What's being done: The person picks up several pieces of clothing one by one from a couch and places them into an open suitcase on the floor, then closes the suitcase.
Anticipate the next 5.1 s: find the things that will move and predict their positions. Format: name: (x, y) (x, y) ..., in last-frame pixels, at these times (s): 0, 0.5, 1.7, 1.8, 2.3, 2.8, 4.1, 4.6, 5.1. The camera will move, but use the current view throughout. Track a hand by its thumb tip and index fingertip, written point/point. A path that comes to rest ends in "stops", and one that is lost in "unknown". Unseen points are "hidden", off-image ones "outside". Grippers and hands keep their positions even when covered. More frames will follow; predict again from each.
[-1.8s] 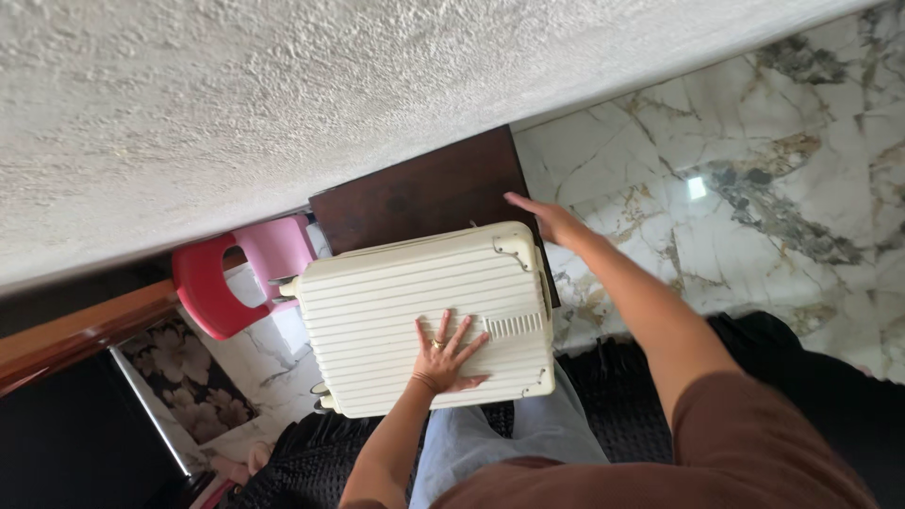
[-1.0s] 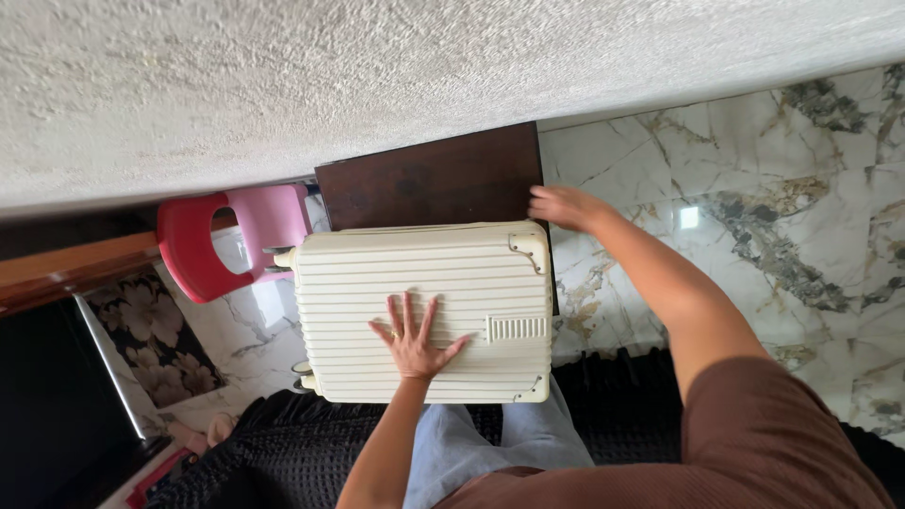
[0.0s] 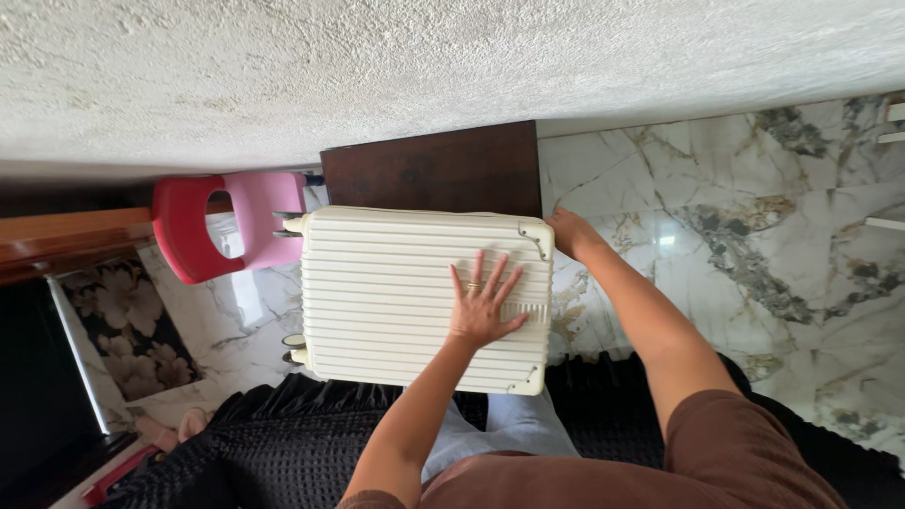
cream ribbed hard-shell suitcase: (426, 298) (422, 296) (435, 287) (434, 286) (419, 256) (421, 248) (399, 255) (399, 251) (415, 247)
left hand: (530, 316)/(521, 265) (526, 316)/(517, 264) (401, 321)/(342, 310) (384, 335)/(315, 335) (386, 328)/(301, 325) (377, 340)/(340, 345) (476, 350)/(446, 264) (477, 343)/(442, 260) (480, 339)/(449, 253)
right hand: (553, 231)/(549, 231) (565, 241)/(552, 235) (533, 355)/(539, 343) (535, 353)/(536, 346) (541, 305)/(537, 303) (509, 333)/(507, 321) (551, 323)/(541, 318) (403, 351)/(408, 350) (312, 339)/(319, 336)

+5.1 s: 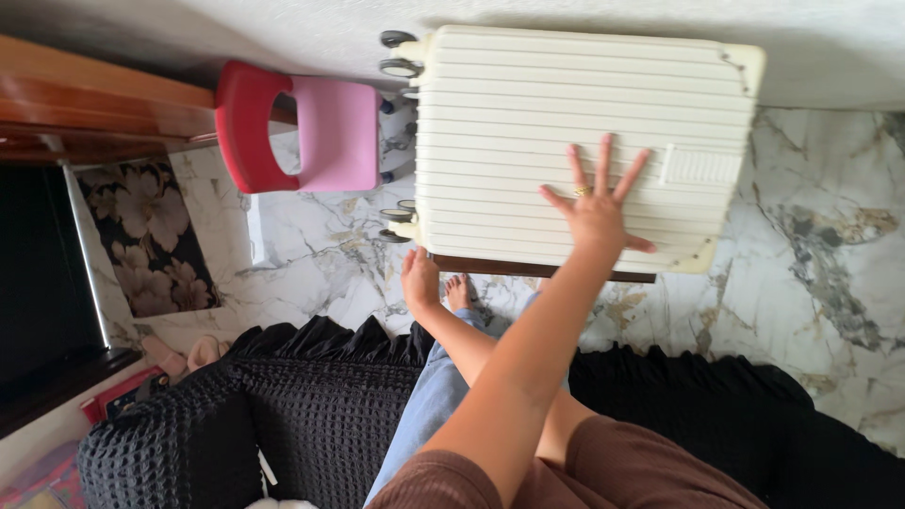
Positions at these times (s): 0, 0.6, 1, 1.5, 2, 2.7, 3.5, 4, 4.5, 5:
cream ribbed hard-shell suitcase: (577, 150) (582, 143) (572, 146) (557, 170) (569, 170) (586, 178) (569, 179) (563, 181) (554, 226) (542, 236)
left hand: (654, 258)/(645, 149) (646, 253)/(645, 144) (647, 263)/(645, 152) (486, 170)/(434, 151) (433, 152)/(417, 175) (416, 222)/(440, 245) (468, 282)/(507, 257) (470, 262)/(503, 221) (403, 242)/(370, 213) (558, 240)/(532, 140)
right hand: (408, 252)/(414, 251) (385, 207)/(381, 198) (624, 297)/(614, 300) (698, 184)/(680, 195) (703, 175)/(676, 175) (784, 77)/(778, 98) (576, 74)/(620, 55) (524, 155)/(567, 120) (547, 202)/(560, 147) (560, 239)/(656, 153)

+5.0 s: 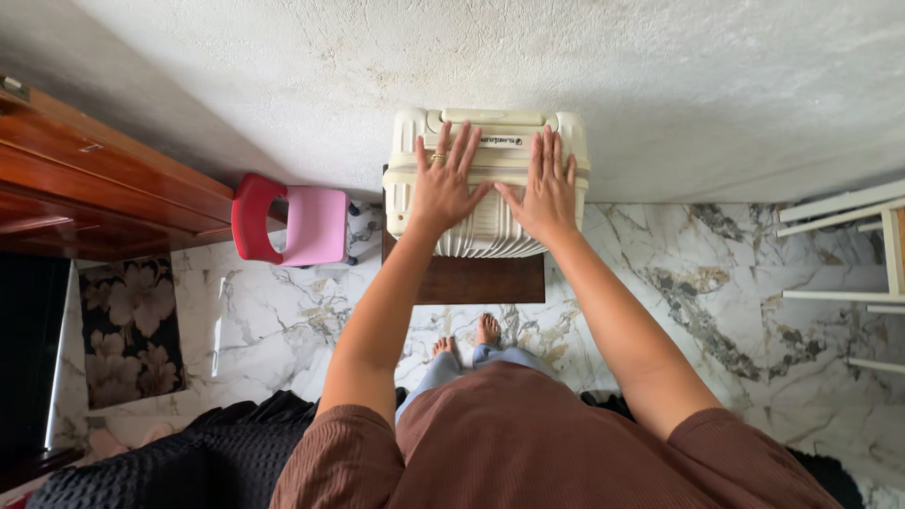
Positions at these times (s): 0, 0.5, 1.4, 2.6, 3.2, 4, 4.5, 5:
cream ribbed hard-shell suitcase: (485, 181) (495, 161) (500, 137) stops
left hand: (493, 180)/(476, 127) (500, 161)/(480, 118) (503, 153)/(478, 106) (499, 146)/(473, 101) (499, 146)/(475, 104) unknown
right hand: (496, 185)/(534, 133) (505, 165)/(515, 123) (507, 165)/(529, 113) (506, 161)/(536, 108) stops

